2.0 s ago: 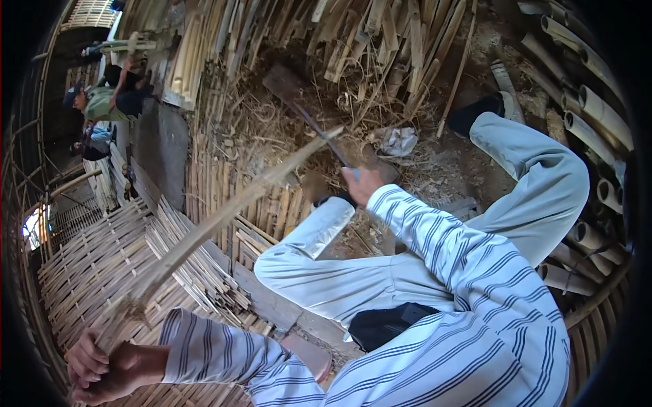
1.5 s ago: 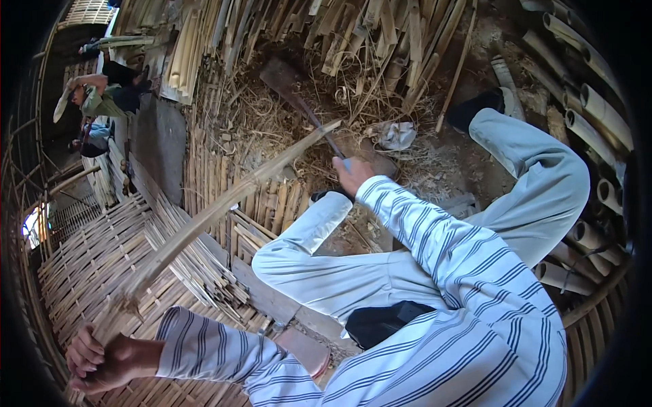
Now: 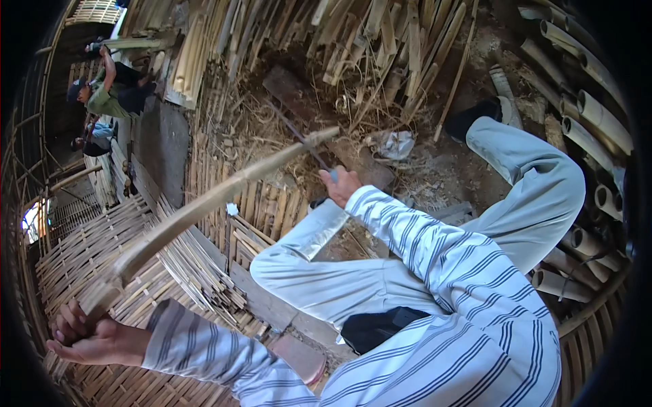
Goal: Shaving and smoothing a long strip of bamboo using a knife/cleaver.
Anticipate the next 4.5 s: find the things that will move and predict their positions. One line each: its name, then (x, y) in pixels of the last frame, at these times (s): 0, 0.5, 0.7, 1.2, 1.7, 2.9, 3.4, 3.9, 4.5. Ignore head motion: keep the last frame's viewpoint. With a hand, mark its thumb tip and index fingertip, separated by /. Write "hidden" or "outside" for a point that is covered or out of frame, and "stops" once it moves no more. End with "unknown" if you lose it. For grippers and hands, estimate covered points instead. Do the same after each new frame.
long bamboo strip: (194, 211) (194, 210) (195, 205) (197, 205) (205, 209) (207, 211) (202, 208) (195, 214) (199, 204)
long knife with blue handle: (304, 141) (284, 149) (318, 141) (322, 138) (291, 153) (324, 140) (307, 148) (313, 146) (367, 156)
left hand: (52, 337)/(68, 337) (53, 333)/(64, 325) (54, 328)/(65, 321) (57, 318)/(71, 314) (70, 322)/(81, 318) (72, 325)/(84, 321) (62, 326)/(77, 325) (62, 335)/(70, 327) (59, 322)/(73, 321)
right hand: (321, 174)/(335, 176) (316, 179)/(330, 178) (335, 170)/(348, 173) (332, 167)/(344, 165) (314, 177)/(330, 174) (339, 164)/(352, 162) (340, 170)/(355, 165) (340, 171)/(354, 168) (372, 174)/(384, 171)

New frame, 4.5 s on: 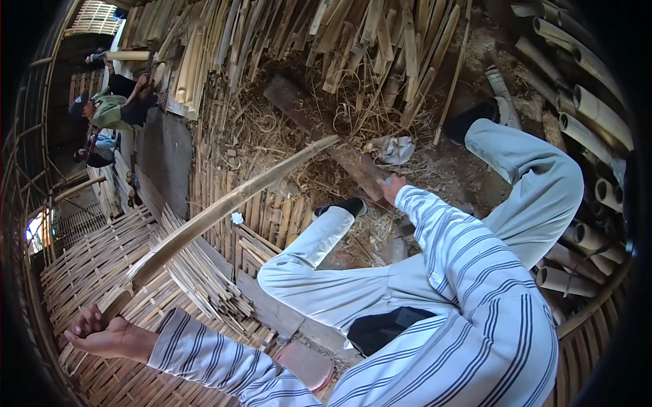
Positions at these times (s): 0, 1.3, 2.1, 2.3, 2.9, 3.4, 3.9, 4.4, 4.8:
long bamboo strip: (204, 221) (193, 244) (193, 244) (194, 250) (201, 249) stops
long knife with blue handle: (363, 166) (247, 187) (234, 202) (229, 192) (230, 198) (239, 189) (242, 198) (230, 198) (238, 195)
left hand: (71, 335)/(85, 333) (73, 334)/(92, 348) (76, 329)/(94, 347) (82, 340)/(101, 357) (82, 353)/(104, 371) stops
right hand: (368, 183)/(381, 180) (286, 212)/(302, 209) (278, 231)/(292, 223) (272, 225)/(289, 221) (273, 227)/(292, 218) (275, 223)/(295, 219) (276, 229)/(294, 220) (272, 234)/(294, 225) (279, 228)/(297, 218)

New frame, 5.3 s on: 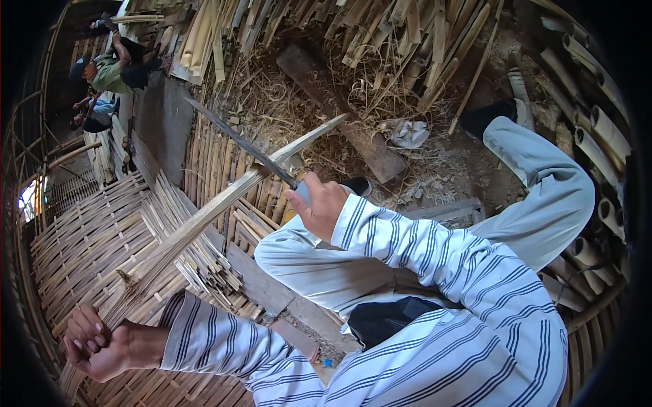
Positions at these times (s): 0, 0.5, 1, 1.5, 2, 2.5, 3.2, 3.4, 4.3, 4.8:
long bamboo strip: (203, 218) (205, 213) (202, 219) (213, 205) (218, 207) (212, 208) (217, 206) (224, 203) (220, 205) (218, 209)
long knife with blue handle: (253, 151) (262, 148) (264, 149) (289, 131) (297, 136) (252, 157) (278, 148) (329, 127) (335, 128) (327, 139)
left hand: (66, 335)/(89, 354) (61, 340)/(84, 357) (60, 347)/(82, 365) (59, 349)/(83, 366) (68, 349)/(89, 366) (69, 348)/(88, 363) (61, 341)/(83, 357) (64, 338)/(82, 351) (75, 351)/(85, 354) (77, 357)/(92, 361)
right hand: (293, 193)/(313, 188) (297, 191)/(316, 185) (299, 188)/(321, 185) (311, 177)/(332, 174) (319, 172)/(336, 172) (300, 190)/(321, 186) (317, 179)/(334, 175) (341, 157)/(356, 159) (343, 149)/(358, 149) (344, 150)/(358, 149)

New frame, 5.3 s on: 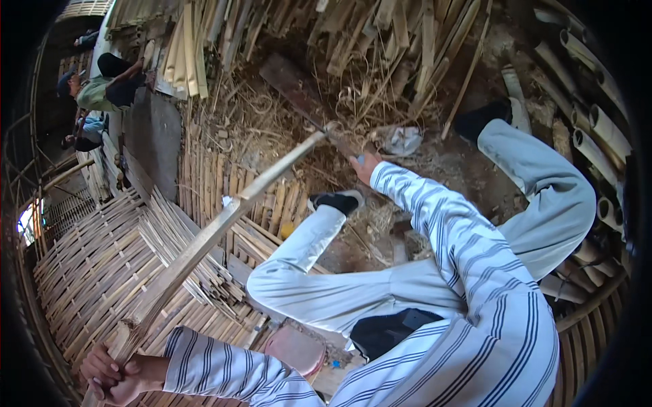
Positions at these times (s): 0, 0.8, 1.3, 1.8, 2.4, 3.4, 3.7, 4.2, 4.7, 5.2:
long bamboo strip: (210, 235) (208, 228) (200, 240) (185, 240) (190, 233) (191, 236) (190, 234) (187, 233) (202, 242) (201, 249)
long knife with blue handle: (339, 142) (327, 141) (313, 149) (312, 149) (304, 148) (343, 145) (318, 147) (361, 133) (293, 139) (303, 143)
left hand: (96, 383)/(103, 383) (91, 364)/(102, 370) (88, 366)/(100, 372) (75, 350)/(92, 363) (79, 343)/(94, 355) (78, 333)/(94, 349) (78, 330)/(92, 344) (73, 339)/(90, 354) (106, 385)/(110, 383) (110, 390)/(115, 387)
right hand: (345, 163)/(359, 160) (345, 168)/(360, 161) (344, 178)/(357, 169) (343, 174)/(355, 170) (333, 171)/(347, 168) (358, 162)/(367, 165) (351, 167)/(364, 161) (382, 155)/(392, 146) (314, 161)/(325, 163) (329, 157)/(340, 160)

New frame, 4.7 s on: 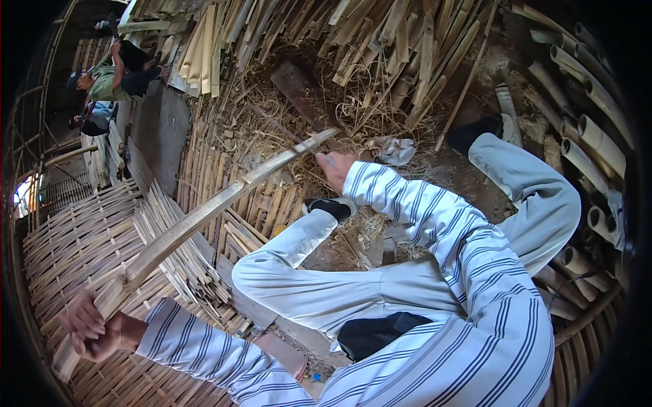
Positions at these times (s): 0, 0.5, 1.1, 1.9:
long bamboo strip: (196, 219) (194, 227) (192, 227) (161, 225)
long knife with blue handle: (293, 137) (302, 145) (305, 143) (331, 156)
left hand: (73, 345)/(78, 345) (76, 352)/(82, 351) (75, 343)/(80, 346) (48, 317)/(59, 323)
right hand: (311, 159)/(321, 164) (325, 161)/(336, 165) (327, 161)/(338, 167) (354, 194)/(370, 187)

